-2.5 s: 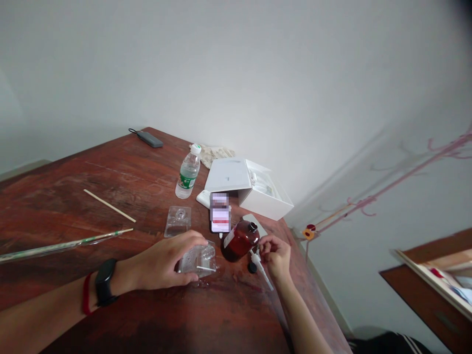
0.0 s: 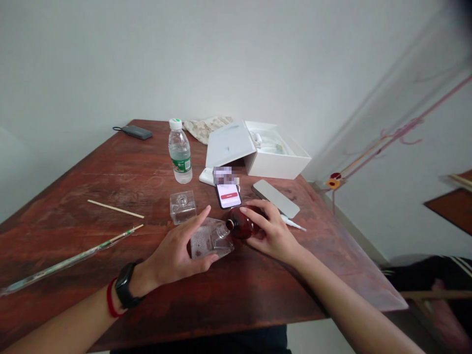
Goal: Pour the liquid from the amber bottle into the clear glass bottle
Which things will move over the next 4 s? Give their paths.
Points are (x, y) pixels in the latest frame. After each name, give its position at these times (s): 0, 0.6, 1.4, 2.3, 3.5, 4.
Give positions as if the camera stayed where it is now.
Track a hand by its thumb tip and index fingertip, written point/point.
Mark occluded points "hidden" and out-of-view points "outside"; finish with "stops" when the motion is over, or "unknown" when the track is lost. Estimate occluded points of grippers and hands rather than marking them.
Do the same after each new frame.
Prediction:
amber bottle: (244, 223) (249, 221) (252, 221) (257, 216) stops
left hand: (214, 255)/(211, 206) (214, 252)/(211, 211) (215, 252)/(212, 209) (215, 254)/(213, 218) (219, 258)/(213, 218) (223, 263)/(214, 218)

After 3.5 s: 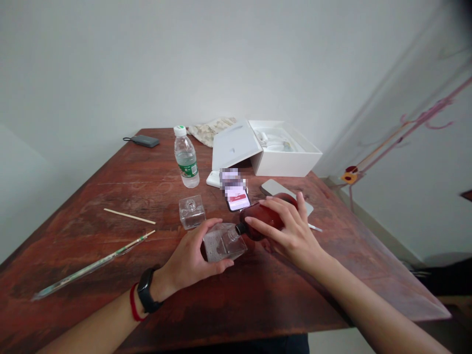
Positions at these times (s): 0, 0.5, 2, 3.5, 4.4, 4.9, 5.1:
amber bottle: (268, 217) (268, 217) (266, 219) (267, 220) (261, 223) stops
left hand: (230, 263)/(222, 222) (234, 268)/(223, 222) (237, 271)/(226, 224) stops

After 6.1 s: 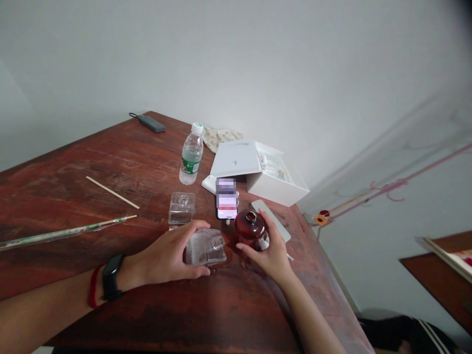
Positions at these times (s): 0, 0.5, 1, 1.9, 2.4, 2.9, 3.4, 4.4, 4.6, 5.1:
square clear glass bottle: (205, 249) (205, 248) (203, 249) (206, 247) (205, 245) (182, 210) (152, 173) (166, 192) (170, 196) (175, 201)
square clear glass bottle: (181, 208) (181, 208) (181, 208) (181, 208) (181, 208) (181, 208) (181, 208) (187, 212) (192, 217) (198, 220)
left hand: (208, 274)/(209, 230) (207, 274)/(209, 224) (203, 271)/(210, 220) (205, 269)/(211, 233) (201, 265)/(208, 233) (182, 225)/(176, 192) (160, 182)/(143, 161) (170, 200)/(163, 171) (174, 204)/(168, 175) (180, 208)/(173, 179)

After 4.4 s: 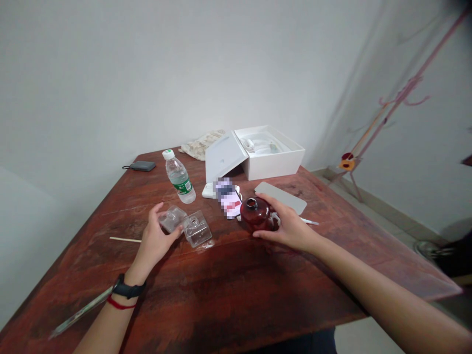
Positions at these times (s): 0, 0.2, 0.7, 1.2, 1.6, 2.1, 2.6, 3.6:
square clear glass bottle: (174, 220) (179, 222) (184, 224) (184, 224) (183, 225) (176, 226) stops
square clear glass bottle: (197, 229) (203, 232) (209, 232) stops
left hand: (180, 225)/(163, 204) (184, 227)/(168, 205) (190, 228)/(174, 207) (190, 228)/(175, 207) (189, 226)/(176, 204) (190, 239)/(196, 240) (187, 234)/(191, 233) (178, 244)/(197, 233)

